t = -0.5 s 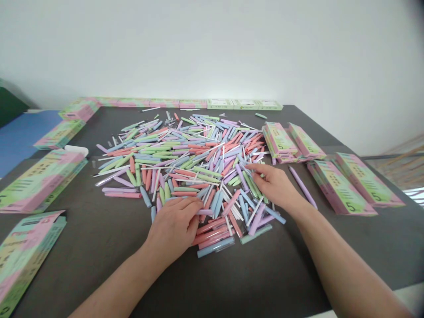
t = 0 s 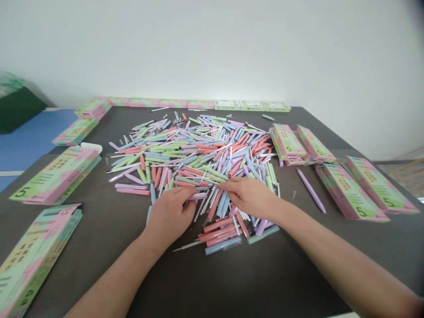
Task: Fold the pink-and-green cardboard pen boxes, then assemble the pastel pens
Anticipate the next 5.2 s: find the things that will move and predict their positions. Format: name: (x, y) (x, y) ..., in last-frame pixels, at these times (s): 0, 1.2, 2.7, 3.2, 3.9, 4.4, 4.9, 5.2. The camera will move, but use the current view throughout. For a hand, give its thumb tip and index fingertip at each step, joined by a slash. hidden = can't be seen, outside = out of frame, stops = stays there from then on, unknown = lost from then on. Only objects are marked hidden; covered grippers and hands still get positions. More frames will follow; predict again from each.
light blue tapered pen barrel: (149, 215) (79, 238) stops
light blue tapered pen barrel: hidden hidden hidden hidden (216, 189) (214, 196) (197, 194) (196, 193)
left hand: (191, 199)/(198, 196) (164, 175)/(169, 172) (187, 190)/(196, 181) (189, 190)/(195, 182) (204, 201)/(207, 180) (207, 204)/(213, 193) (198, 198)/(198, 193) (198, 201)/(197, 187)
right hand: (231, 190)/(218, 186) (208, 186)/(201, 178) (229, 180)/(219, 176) (235, 199)/(224, 201) (226, 192)/(221, 193) (227, 191)/(215, 183) (261, 187)/(259, 191) (254, 197)/(257, 200)

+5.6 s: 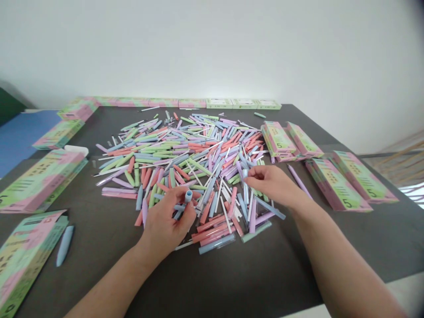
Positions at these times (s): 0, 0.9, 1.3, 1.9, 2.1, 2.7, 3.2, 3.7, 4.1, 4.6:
light blue tapered pen barrel: (186, 200) (187, 221) (174, 215) (175, 214) (175, 215) (177, 216) (180, 219) (186, 226) (175, 223) (174, 220)
light blue upper pen barrel with clip: (246, 175) (218, 197) (198, 198) (197, 198) (198, 199) (199, 201) (202, 205) (207, 212) (196, 211) (191, 211)
small blue pen plunger: hidden hidden hidden hidden hidden (232, 187) (237, 183) (233, 205) hidden hidden
left hand: (190, 202)/(194, 195) (201, 217)/(206, 211) (192, 205)/(199, 197) (191, 202)/(196, 198) (192, 202)/(197, 198) (195, 203)/(199, 200) (198, 207)/(202, 205) (204, 215)/(210, 211) (194, 208)/(199, 209) (192, 207)/(198, 210)
right hand: (246, 182)/(251, 187) (224, 192)/(222, 188) (238, 173)/(233, 178) (238, 194)/(226, 196) (244, 183)/(235, 182) (233, 190)/(233, 191) (234, 180)/(232, 177) (234, 201)/(224, 193) (289, 165)/(286, 169) (282, 186)/(285, 192)

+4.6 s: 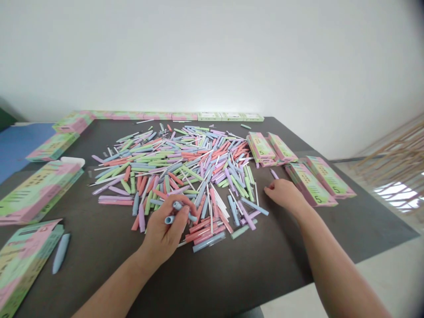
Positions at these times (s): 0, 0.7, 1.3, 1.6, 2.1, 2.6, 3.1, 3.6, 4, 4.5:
light blue tapered pen barrel: (170, 219) (168, 226) (158, 226) (157, 226) (165, 228) (169, 232) (168, 232) (171, 233) (168, 229) (177, 223)
light blue upper pen barrel with clip: (185, 211) (178, 214) (174, 218) (174, 219) (178, 218) (181, 220) (180, 220) (183, 221) (181, 217) (185, 214)
small blue pen plunger: hidden (219, 206) (216, 204) (216, 199) (222, 197) (215, 209) (213, 211) (207, 213) (202, 212) (201, 207)
small clear plastic click piece: (266, 190) (197, 209) (197, 212) (193, 211) (195, 210) (203, 215) (203, 216) (198, 215) (197, 213) (197, 209)
left hand: (186, 207)/(191, 210) (192, 214)/(196, 205) (189, 212)/(192, 210) (185, 213)/(190, 209) (192, 213)/(193, 214) (199, 220)/(202, 216) (199, 220)/(203, 215) (200, 220)/(205, 212) (199, 217)/(203, 211) (198, 215)/(202, 206)
right hand: (267, 188)/(269, 194) (194, 210)/(196, 212) (210, 209)/(198, 201) (210, 203)/(204, 203) (211, 201)/(207, 210) (213, 213)/(206, 210) (210, 218)/(206, 214) (210, 219)/(201, 211) (208, 213)/(204, 211) (206, 205)/(206, 204)

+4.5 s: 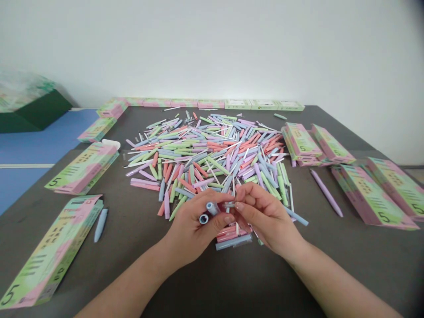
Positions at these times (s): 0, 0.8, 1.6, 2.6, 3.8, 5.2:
light blue tapered pen barrel: (204, 218) (202, 238) (181, 212) (186, 209) (183, 195) (184, 194)
light blue upper pen barrel with clip: (213, 209) (219, 220) (223, 199) (229, 198) (216, 185) (216, 187)
small blue pen plunger: (231, 205) (238, 204) (254, 202) hidden hidden hidden
green upper pen barrel with clip: hidden hidden hidden hidden (272, 237) (280, 247)
left hand: (228, 213)/(233, 203) (232, 224)/(237, 211) (210, 196)/(212, 192) (215, 199)/(218, 193) (205, 184)/(208, 184) (205, 185)/(208, 186)
right hand: (237, 203)/(238, 202) (243, 201)/(239, 200) (257, 202)/(255, 201) (258, 196)/(255, 194) (265, 217)/(262, 210) (275, 224)/(276, 222)

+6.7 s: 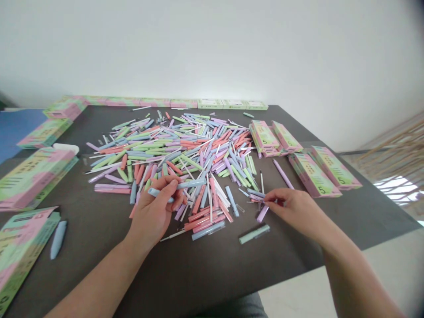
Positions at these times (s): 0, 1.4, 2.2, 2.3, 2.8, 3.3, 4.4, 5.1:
light blue tapered pen barrel: (156, 193) (155, 191) (157, 197) (159, 198) (140, 189) (128, 189) (140, 195) (131, 192)
light blue upper pen barrel with clip: (189, 184) (185, 191) (191, 213) (192, 218) (173, 199) (164, 194) (180, 202) (173, 190)
white pen refill: hidden (212, 211) (195, 195) (192, 195) (175, 193) (168, 189) (175, 191) (204, 174)
left hand: (180, 182)/(183, 183) (176, 177)/(179, 189) (185, 186)/(191, 187) (187, 189)/(193, 191) (167, 175)/(171, 181) (157, 171)/(160, 179) (167, 177)/(170, 183) (154, 173)/(159, 175)
right hand: (270, 201)/(265, 203) (219, 212)/(213, 214) (189, 202)/(195, 208) (187, 205)/(196, 213) (196, 201)/(190, 202) (194, 218)/(191, 222) (192, 213)/(187, 217) (224, 183)/(218, 184)

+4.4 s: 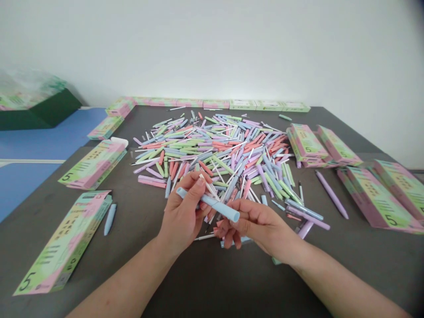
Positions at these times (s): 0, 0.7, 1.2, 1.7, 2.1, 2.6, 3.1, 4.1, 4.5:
light blue tapered pen barrel: (183, 193) (174, 189) (170, 187) (191, 201) (190, 204) (187, 206) (186, 201) (213, 215) (212, 209)
light blue upper pen barrel with clip: (219, 207) (211, 192) (206, 187) (220, 197) (221, 199) (219, 200) (215, 196) (234, 199) (253, 212)
white pen refill: (213, 193) (243, 180) (252, 195) (248, 200) (250, 204) (249, 203) (247, 200) hidden hidden
left hand: (208, 179)/(210, 185) (196, 173)/(199, 175) (189, 169)/(191, 174) (209, 186)/(211, 187) (212, 191)/(207, 190) (216, 195)/(209, 196) (214, 190)/(211, 191) (235, 205)/(239, 194) (220, 211)/(233, 200)
right hand: (230, 220)/(222, 222) (266, 193)/(257, 192) (279, 202)/(271, 208) (258, 206)/(251, 210) (260, 207)/(255, 213) (261, 204)/(251, 208) (260, 192)/(246, 196) (254, 182)/(244, 188) (260, 182)/(253, 198)

